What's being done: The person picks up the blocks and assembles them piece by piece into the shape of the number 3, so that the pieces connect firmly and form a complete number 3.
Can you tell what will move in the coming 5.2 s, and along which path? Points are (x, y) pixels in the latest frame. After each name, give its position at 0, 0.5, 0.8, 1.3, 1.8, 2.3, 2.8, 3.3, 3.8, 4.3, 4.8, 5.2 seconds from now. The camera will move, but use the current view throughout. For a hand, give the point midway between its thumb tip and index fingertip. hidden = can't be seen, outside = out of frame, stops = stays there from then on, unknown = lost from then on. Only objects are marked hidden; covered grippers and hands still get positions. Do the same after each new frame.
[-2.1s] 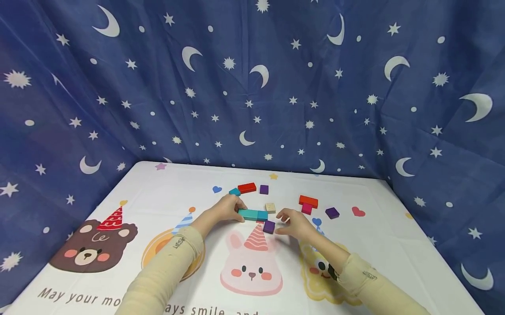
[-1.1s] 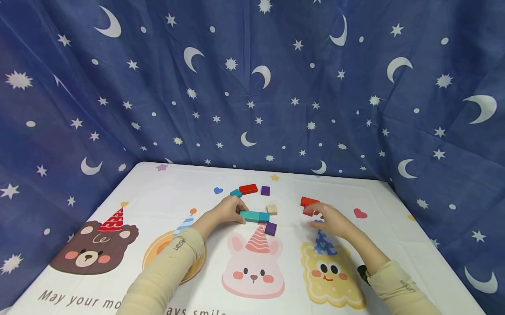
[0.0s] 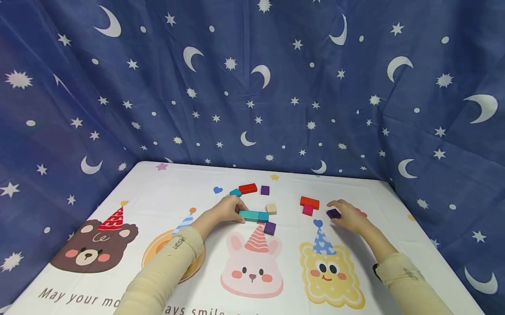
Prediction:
purple square block: (334, 214) (334, 214) (334, 215) (333, 215) (333, 214) (334, 216) (327, 217) (312, 217) (299, 221) (283, 227) (276, 233) (272, 238)
right hand: (328, 214) (332, 215) (336, 216) (333, 214) (332, 217) (332, 218) (326, 220) (311, 218) (298, 221) (281, 228) (274, 236) (269, 240)

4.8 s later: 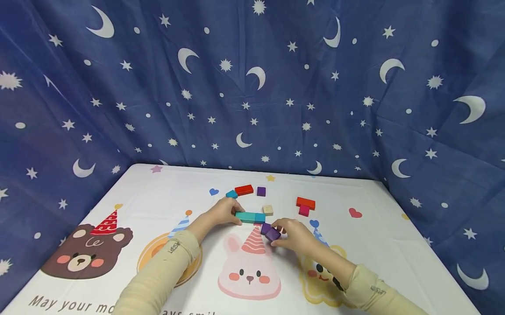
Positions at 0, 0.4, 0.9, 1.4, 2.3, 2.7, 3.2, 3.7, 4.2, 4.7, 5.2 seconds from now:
purple square block: (273, 234) (269, 239) (264, 243) stops
left hand: (243, 218) (243, 218) (243, 217) (243, 218) (243, 218) (243, 218) (243, 218) (243, 218) (245, 215) (254, 210) (268, 208)
right hand: (271, 237) (266, 241) (262, 245) (260, 244) (261, 243) (260, 243) (261, 243) (270, 241) (282, 231) (298, 218) (305, 208)

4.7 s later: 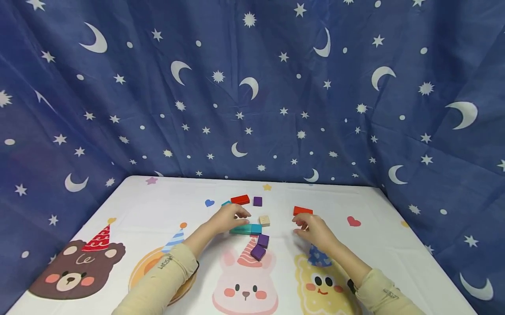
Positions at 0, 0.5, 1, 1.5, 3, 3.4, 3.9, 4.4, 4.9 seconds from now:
pink square block: (300, 220) (300, 220) (300, 220) (300, 220) (303, 228) (303, 230) (299, 230) (295, 229) (289, 226)
left hand: (249, 220) (263, 218) (281, 221) (295, 218) (302, 229) (301, 230) (296, 232) (295, 232) (289, 228)
right hand: (294, 227) (302, 217) (310, 213) (310, 213) (310, 214) (309, 214) (306, 214) stops

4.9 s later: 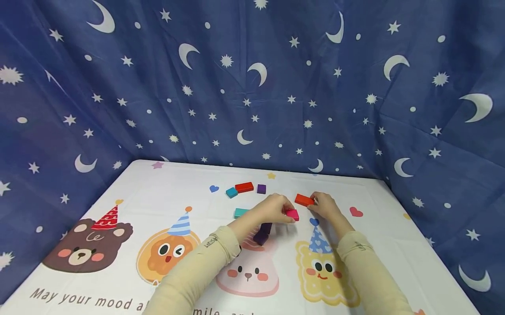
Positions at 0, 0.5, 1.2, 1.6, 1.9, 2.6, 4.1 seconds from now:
orange rectangular block: (305, 200) (302, 196) (294, 195) (284, 197) (277, 198) (263, 209) (237, 238)
pink square block: (293, 214) (282, 210) (264, 207) (257, 210) (251, 210) (235, 219) (216, 228)
left hand: (293, 217) (283, 211) (265, 209) (259, 211) (252, 211) (237, 220) (217, 230)
right hand: (308, 203) (306, 198) (297, 198) (287, 200) (280, 202) (265, 212) (241, 241)

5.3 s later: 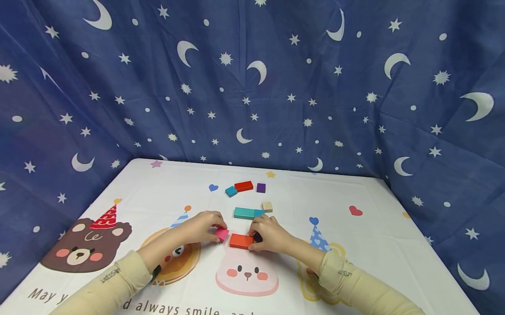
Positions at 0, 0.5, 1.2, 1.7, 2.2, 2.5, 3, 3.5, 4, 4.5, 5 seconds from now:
left hand: (223, 235) (225, 237) (226, 237) (226, 237) (226, 237) (227, 237) (229, 235) (232, 229) (231, 222) (232, 214) (236, 212)
right hand: (249, 243) (249, 243) (248, 243) (249, 243) (248, 243) (247, 243) (247, 239) (249, 227) (257, 219) (264, 214) (265, 210)

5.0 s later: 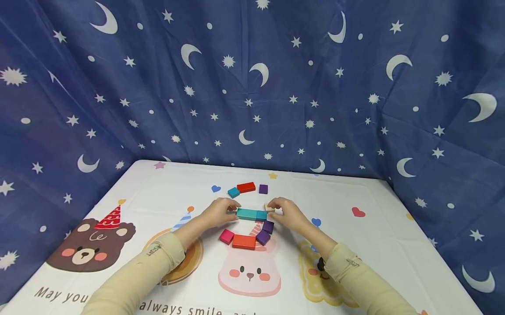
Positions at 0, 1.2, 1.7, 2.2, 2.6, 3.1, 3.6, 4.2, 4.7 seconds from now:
right hand: (268, 211) (272, 203) (272, 193) (270, 188) (267, 188) (267, 191) (268, 191) (268, 193) (268, 195)

